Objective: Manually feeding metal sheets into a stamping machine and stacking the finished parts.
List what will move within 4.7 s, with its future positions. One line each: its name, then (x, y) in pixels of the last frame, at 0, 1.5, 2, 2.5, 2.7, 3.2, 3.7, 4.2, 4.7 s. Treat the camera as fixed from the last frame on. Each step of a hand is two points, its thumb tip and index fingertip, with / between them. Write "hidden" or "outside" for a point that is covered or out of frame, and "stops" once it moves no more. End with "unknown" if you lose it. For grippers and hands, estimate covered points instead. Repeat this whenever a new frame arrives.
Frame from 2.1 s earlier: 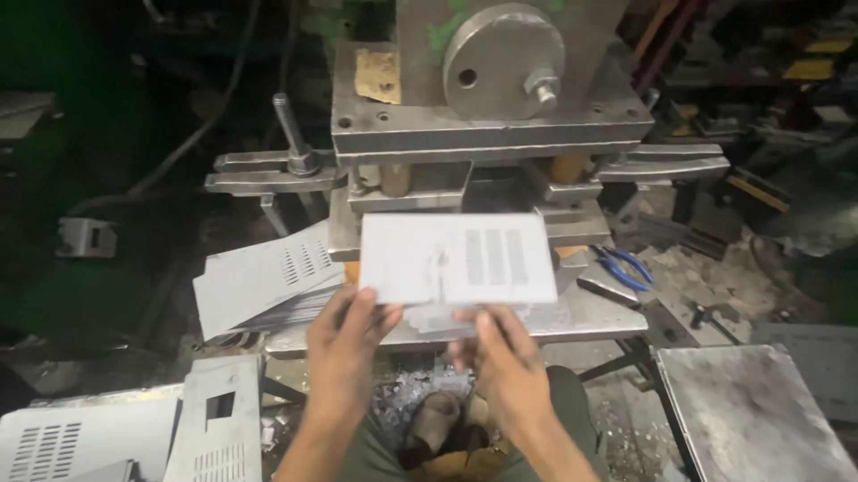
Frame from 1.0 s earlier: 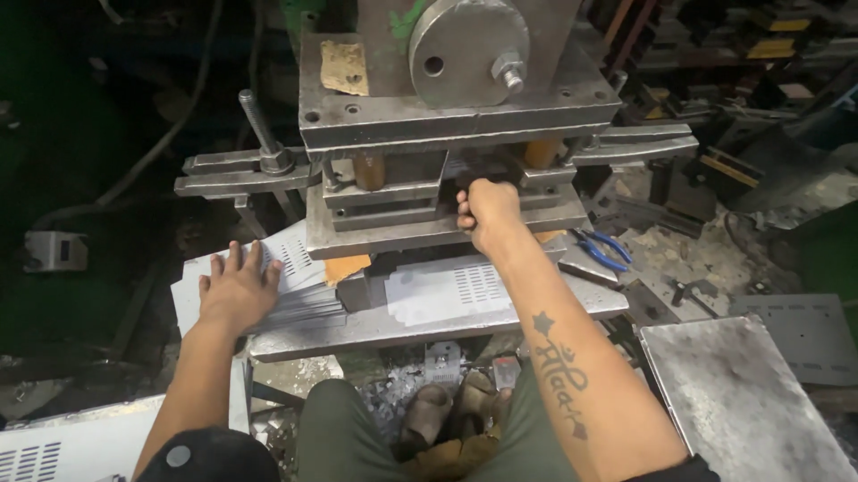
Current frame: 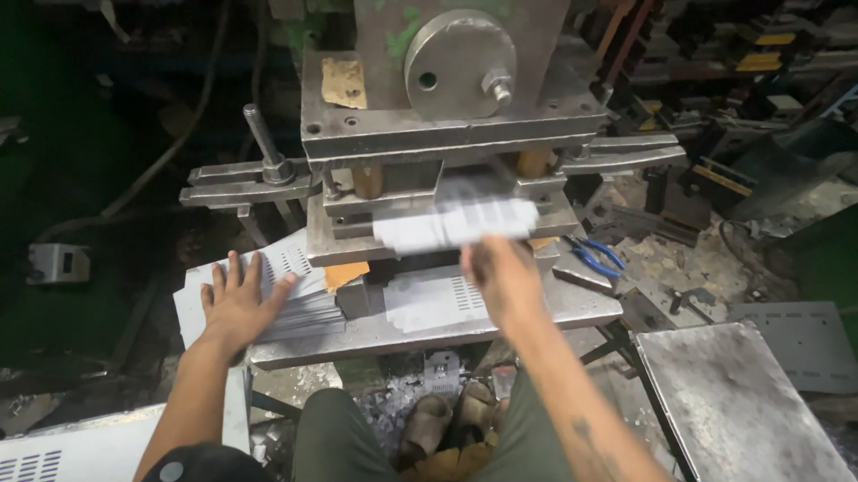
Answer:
slotted metal sheet: (456, 225) (453, 306) (453, 306) (453, 306) (453, 306) (453, 306) (453, 306) hidden hidden
slotted metal sheet: (264, 277) (445, 223) (453, 193) (452, 189) (454, 188) (454, 190) (448, 209) (458, 307) (443, 305)
slotted metal sheet: hidden (259, 284) (259, 284) (259, 284) (259, 284) (259, 284) (259, 284) (240, 279) (236, 280)
left hand: (287, 280)/(257, 257) (318, 320)/(270, 265) (327, 332)/(277, 266) (330, 332)/(279, 266) (330, 331)/(279, 265) (318, 315)/(277, 265) (310, 313)/(277, 272) (247, 312)/(259, 273) (250, 299)/(252, 273)
right hand: (484, 238)/(482, 237) (494, 212)/(490, 217) (448, 207)/(449, 210) (464, 208)/(453, 199) (461, 209)/(455, 198) (465, 211)/(459, 199) (472, 214)/(471, 213) (479, 329)/(472, 328) (475, 331)/(461, 352)

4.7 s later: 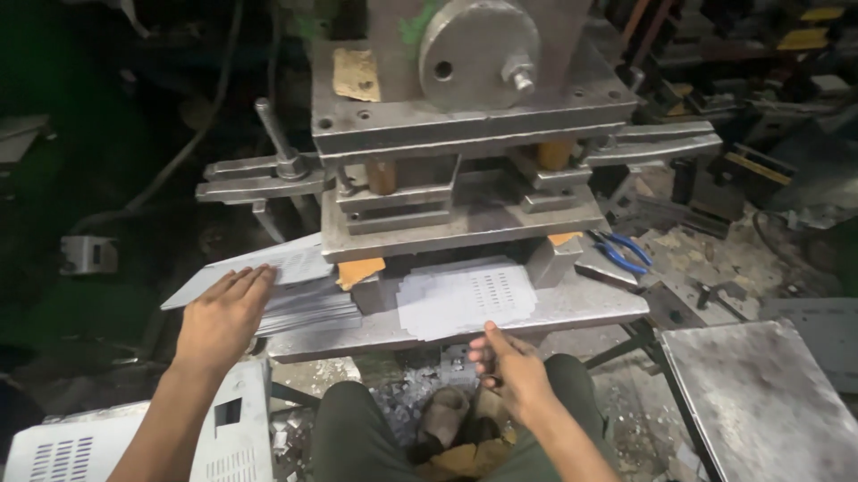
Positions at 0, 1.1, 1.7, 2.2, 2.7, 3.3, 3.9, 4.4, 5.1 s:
slotted metal sheet: (251, 272) (167, 269) (467, 211) (472, 180) (474, 179) (470, 177) (477, 284) (463, 308) (465, 313)
slotted metal sheet: hidden (273, 277) (273, 277) (273, 277) (273, 277) (273, 277) (273, 277) (250, 290) (160, 309)
left hand: (264, 291)/(266, 266) (66, 316)/(90, 321) (371, 223)/(397, 231) (260, 239)/(268, 237) (303, 269)/(272, 254) (302, 267)/(270, 252) (161, 314)/(167, 320) (161, 322)/(171, 325) (50, 380)/(61, 383)
right hand: (491, 324)/(477, 346) (489, 337)/(472, 353) (484, 218)/(473, 224) (482, 195)/(475, 187) (487, 201)/(475, 192) (486, 201)/(478, 190) (512, 311)/(502, 308) (493, 326)/(485, 348) (472, 340)/(459, 361)

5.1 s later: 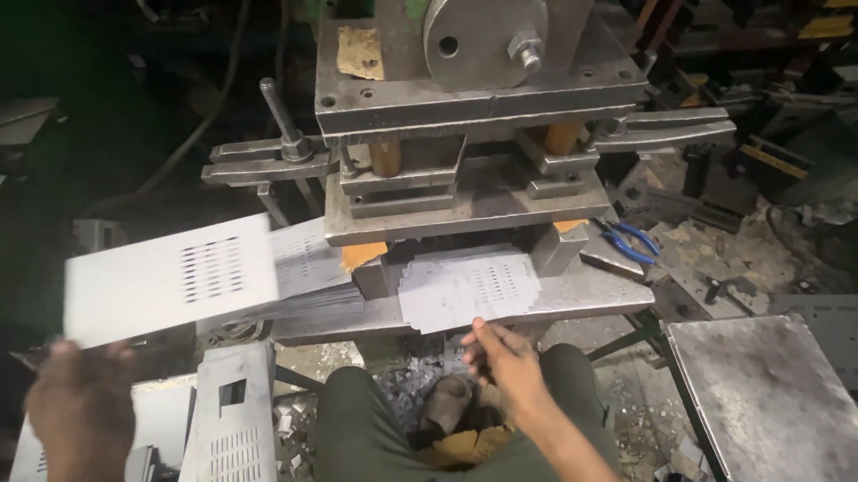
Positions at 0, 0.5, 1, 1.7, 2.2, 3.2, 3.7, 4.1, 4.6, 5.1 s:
slotted metal sheet: (172, 280) (473, 215) (482, 165) (484, 160) (490, 157) (471, 288) stops
slotted metal sheet: (302, 258) (302, 258) (302, 258) (302, 258) (289, 266) (480, 229) (478, 167) (485, 165) stops
slotted metal sheet: hidden hidden hidden hidden hidden (278, 270) (278, 270) (278, 270) (284, 260) (246, 274)
left hand: (67, 350)/(78, 353) (377, 244)/(388, 234) (322, 256)/(333, 253) (268, 270)/(242, 260) (229, 297)/(199, 319) (389, 241)/(403, 243) (333, 252)/(346, 249) (233, 261)/(227, 261) (215, 284)/(209, 290) (161, 311)/(172, 316)
right hand: (479, 323)/(465, 343) (499, 241)/(480, 244) (487, 185)/(475, 173) (485, 181)/(475, 176) (498, 174)/(483, 154) (492, 262)/(486, 251) (480, 183)/(469, 175) (496, 182)/(481, 174) (494, 180)/(483, 170) (500, 170)/(489, 165)

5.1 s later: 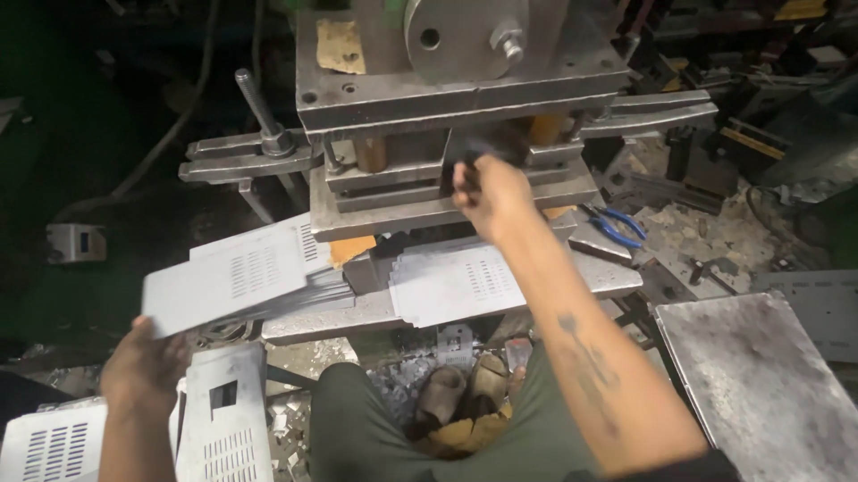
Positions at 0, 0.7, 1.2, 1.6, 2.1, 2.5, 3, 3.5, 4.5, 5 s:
slotted metal sheet: (471, 155) (457, 290) (457, 290) (457, 290) (457, 290) (457, 290) (457, 290) hidden hidden hidden
slotted metal sheet: (225, 281) (441, 266) (468, 160) (468, 160) (471, 159) (466, 160) (463, 210) (464, 284) stops
slotted metal sheet: (308, 242) (308, 242) (308, 242) (308, 242) (262, 266) (253, 269) (186, 291) (328, 253) (463, 156) (468, 156)
left hand: (140, 322)/(152, 327) (332, 283)/(346, 275) (368, 223)/(395, 222) (264, 264)/(266, 259) (217, 295)/(197, 301) (197, 298)/(178, 316) (101, 347)/(113, 348) (227, 303)/(236, 310) (245, 264)/(248, 259) (200, 293)/(192, 310)
right hand: (482, 163)/(471, 159) (489, 315)/(483, 311) (472, 175)/(468, 173) (481, 173)/(471, 163) (476, 169)/(469, 165) (482, 175)/(468, 165) (496, 231)/(489, 226) (488, 305)/(481, 323) (477, 171)/(471, 158) (479, 171)/(467, 161)

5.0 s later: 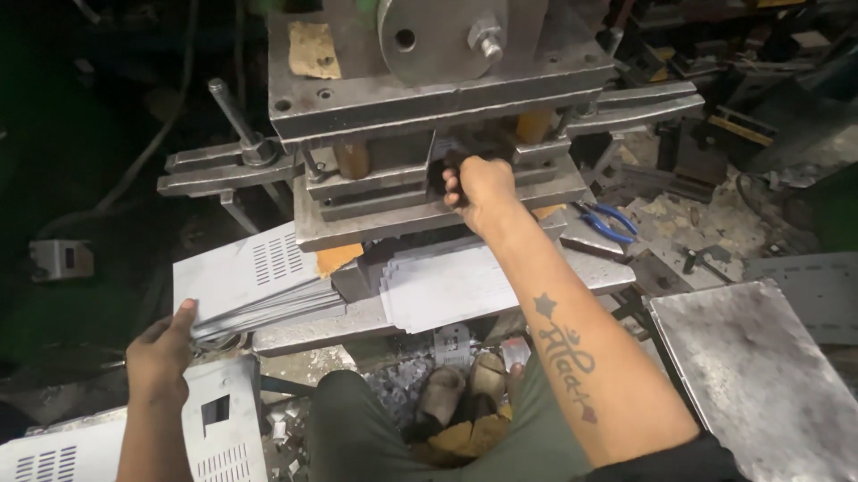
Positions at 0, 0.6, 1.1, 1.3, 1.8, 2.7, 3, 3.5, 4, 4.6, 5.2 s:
slotted metal sheet: (453, 157) (450, 156) (453, 280) (450, 284) (446, 291) (446, 291) (446, 291) (446, 291) (446, 291) hidden hidden
slotted metal sheet: (245, 274) (245, 276) (223, 291) (230, 291) (313, 263) (449, 153) (451, 155) (449, 158) (439, 203) (449, 296) (449, 296)
slotted metal sheet: hidden hidden hidden hidden (197, 304) (197, 304) (197, 304) (231, 296) (181, 323) (401, 269) (438, 167)
left hand: (188, 305)/(181, 323) (175, 310)/(180, 325) (145, 343)/(165, 357) (160, 346)/(182, 358) (206, 317)/(218, 324) (278, 365)/(289, 363) (166, 337)/(194, 348) (161, 347)/(173, 348) (109, 435)/(136, 393) (302, 295)/(312, 287) (358, 270)/(365, 261)
right hand: (465, 171)/(453, 162) (470, 174)/(454, 156) (497, 302)/(492, 295) (487, 298)/(482, 294) (451, 318)/(439, 314) (471, 172)/(460, 158) (466, 175)/(454, 163) (465, 175)/(454, 166) (473, 212)/(470, 209) (477, 301)/(468, 314) (453, 170)/(449, 169)

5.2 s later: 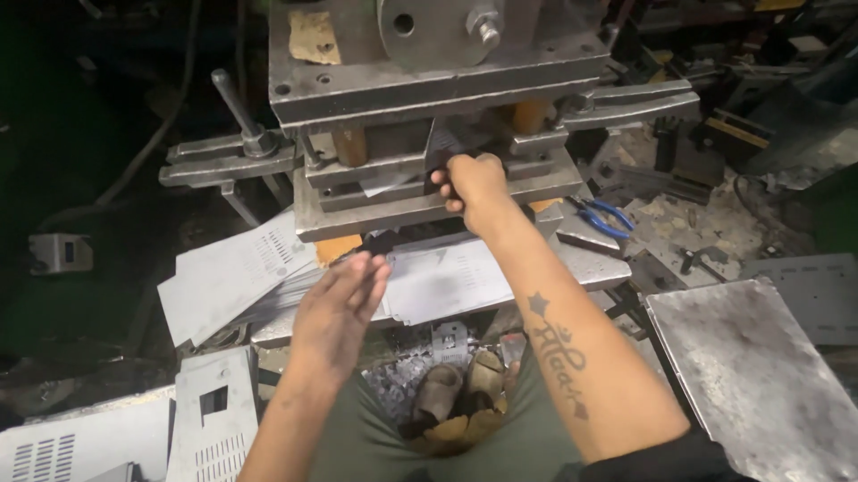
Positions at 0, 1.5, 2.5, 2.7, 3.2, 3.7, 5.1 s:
slotted metal sheet: (436, 161) (446, 156) (461, 280) (453, 284) (453, 284) (453, 284) hidden
slotted metal sheet: (235, 278) (235, 278) (193, 285) (377, 269) (458, 154) (454, 152) (460, 264)
left hand: (358, 261)/(364, 253) (163, 339)/(174, 343) (112, 368)/(116, 370) (275, 323)/(275, 315) (370, 228)/(387, 222) (174, 341)/(161, 342) (171, 344)/(184, 355)
right hand: (452, 166)/(448, 165) (459, 174)/(444, 171) (491, 303)/(483, 308) (482, 311)/(474, 325) (455, 169)/(447, 169) (459, 164)/(447, 161) (495, 290)/(488, 287)

